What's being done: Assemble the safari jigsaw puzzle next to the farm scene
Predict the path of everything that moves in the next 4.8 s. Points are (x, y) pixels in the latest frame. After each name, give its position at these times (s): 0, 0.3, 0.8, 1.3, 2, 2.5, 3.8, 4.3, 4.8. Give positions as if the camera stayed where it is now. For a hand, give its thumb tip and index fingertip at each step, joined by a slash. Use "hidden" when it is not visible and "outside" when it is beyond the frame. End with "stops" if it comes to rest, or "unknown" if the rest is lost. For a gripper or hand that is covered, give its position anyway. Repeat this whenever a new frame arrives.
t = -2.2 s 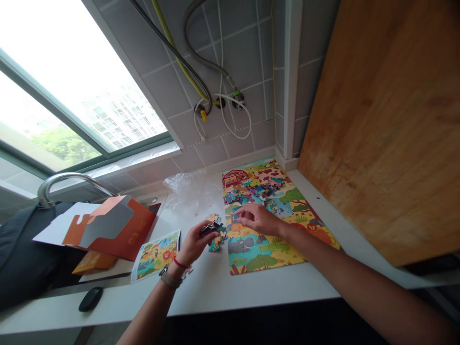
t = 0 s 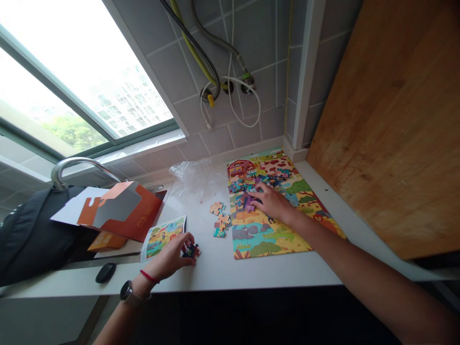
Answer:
purple puzzle piece: (248, 202) (246, 200) (250, 199) (247, 201) (247, 198) (249, 198) (249, 204) (245, 186) (240, 178)
blue patterned puzzle piece: (190, 251) (217, 239) (224, 220) hidden hidden hidden hidden hidden hidden
orange puzzle piece: (224, 221) (224, 221) (223, 223) (223, 225) (226, 215) (221, 221) hidden (214, 201) hidden
left hand: (195, 261)/(193, 247) (217, 236)/(218, 232) (232, 220)/(231, 212) (221, 234)/(224, 217) (236, 218)/(237, 208) (218, 229)/(225, 216) (226, 221)/(228, 203) (224, 221)/(226, 209) (220, 220)/(222, 207)
right hand: (252, 201)/(247, 195) (246, 204)/(244, 205) (252, 199)/(250, 189) (249, 205)/(247, 205) (253, 202)/(251, 197) (253, 201)/(257, 201) (249, 203)/(248, 199) (246, 188)/(245, 184) (240, 187)/(239, 183)

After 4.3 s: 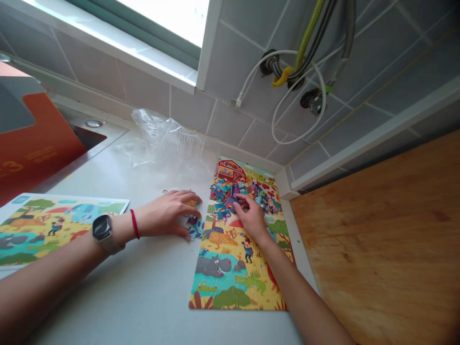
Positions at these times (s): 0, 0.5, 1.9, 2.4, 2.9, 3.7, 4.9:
puzzle picture booklet: (54, 230) (54, 230) (54, 230) (54, 230) (54, 230) (54, 230) (70, 227)
purple puzzle piece: (234, 199) (237, 190) hidden hidden hidden hidden hidden
orange puzzle piece: (190, 204) hidden (187, 203) (215, 212) hidden hidden hidden
teal leafy corner puzzle piece: (194, 227) (194, 227) (194, 227) (188, 222) (183, 217) (209, 230) hidden
left hand: (191, 238)/(200, 220) (184, 233)/(197, 216) (195, 196)/(192, 188) (204, 208)/(210, 201) (171, 222)/(182, 208) (208, 222)/(207, 224) (41, 245)/(89, 196)
right hand: (234, 204)/(234, 196) (231, 201)/(231, 195) (229, 204)/(236, 198) (218, 214)/(220, 218) (239, 206)/(238, 205) (211, 227)/(210, 232) (259, 208)/(238, 212)

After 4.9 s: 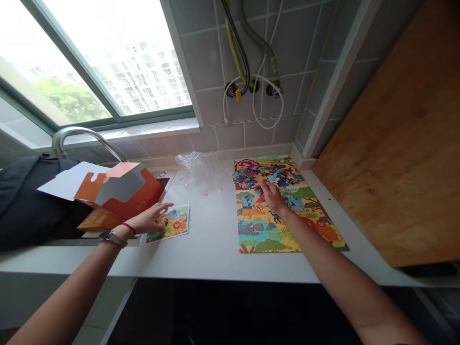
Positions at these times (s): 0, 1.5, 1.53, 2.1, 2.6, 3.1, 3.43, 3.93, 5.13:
puzzle picture booklet: (171, 222) (244, 184) (244, 184) (249, 187) (246, 190) (235, 189) (236, 190) (235, 188) (222, 189)
left hand: (165, 229)/(173, 207) (221, 185)/(221, 178) (222, 186)/(221, 178) (227, 192)/(223, 183) (224, 188)/(221, 191) (221, 192)/(223, 190) (224, 194)/(224, 194) (223, 193)/(223, 193) (210, 186)/(207, 187)
right hand: (261, 178)/(255, 189) (255, 183)/(254, 177) (255, 183)/(253, 177) (276, 170)/(258, 171) (272, 171)/(257, 172) (263, 175)/(251, 180) (260, 178)/(252, 178) unknown

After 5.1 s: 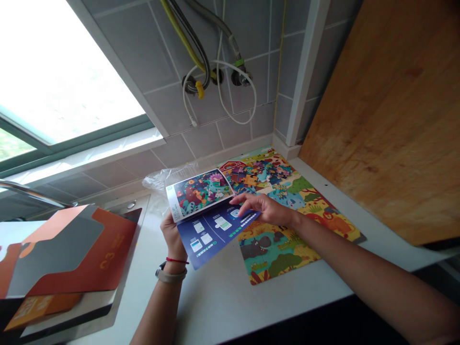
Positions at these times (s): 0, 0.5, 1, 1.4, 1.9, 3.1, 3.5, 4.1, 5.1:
puzzle picture booklet: (208, 213) (210, 218) (215, 218) (221, 208) (211, 183) (195, 233) stops
left hand: (192, 212)/(189, 213) (197, 214)/(191, 211) (192, 212)/(181, 195) (191, 207)/(199, 205) (186, 211)/(187, 220) (173, 251)/(168, 244) (252, 291)/(244, 266) (252, 285)/(246, 264) (251, 285)/(243, 267)
right hand: (245, 222)/(240, 217) (243, 201)/(238, 196) (244, 203)/(252, 209) (245, 196)/(251, 203) (249, 191)/(248, 196) (258, 266)/(248, 258) (259, 276)/(252, 263) (268, 278)/(261, 257) (263, 277)/(256, 258)

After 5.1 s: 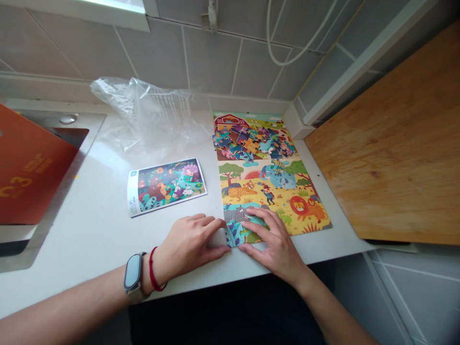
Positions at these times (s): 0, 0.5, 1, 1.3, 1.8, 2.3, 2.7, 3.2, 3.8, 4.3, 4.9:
left hand: (227, 246)/(222, 229) (226, 246)/(224, 228) (227, 247)/(223, 229) (226, 251)/(217, 234) (219, 230)/(201, 248) (211, 230)/(199, 250) (218, 229)/(207, 240) (218, 230)/(206, 240) (218, 230)/(204, 240) (219, 231)/(205, 242) (220, 239)/(199, 250)
right hand: (243, 242)/(241, 225) (241, 245)/(242, 223) (241, 244)/(242, 224) (242, 243)/(242, 224) (241, 244)/(242, 223) (244, 243)/(243, 221) (247, 240)/(243, 221) (248, 237)/(244, 221) (256, 227)/(244, 220) (257, 227)/(244, 220) (253, 229)/(244, 221)

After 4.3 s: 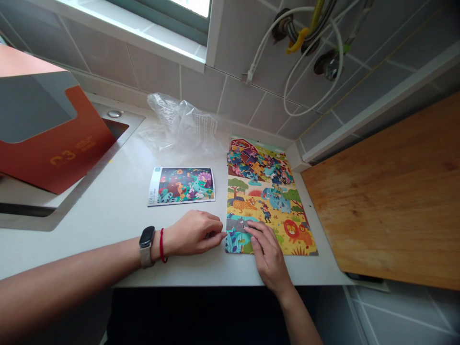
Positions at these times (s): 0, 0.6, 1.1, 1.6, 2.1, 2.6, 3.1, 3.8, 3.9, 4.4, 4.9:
dark blue puzzle piece: hidden hidden hidden hidden (267, 162) (265, 167) (271, 174) (271, 204) (271, 204) (271, 204) (265, 197)
left hand: (224, 234)/(210, 241) (225, 239)/(206, 245) (224, 238)/(207, 243) (223, 228)/(209, 238) (223, 226)/(210, 234) (224, 226)/(209, 234) (223, 227)/(209, 235) (252, 227)/(252, 226) (259, 227)/(261, 223) (261, 225)/(266, 217) (256, 217)/(261, 208)
right hand: (255, 238)/(244, 229) (251, 239)/(244, 231) (259, 193)/(256, 187) (248, 174)/(253, 160) (262, 164)/(261, 156) (262, 172)/(259, 162) (268, 170)/(269, 170) (278, 197)/(279, 186) (277, 197)/(277, 185) (279, 196)/(278, 185) (281, 189)/(278, 184)

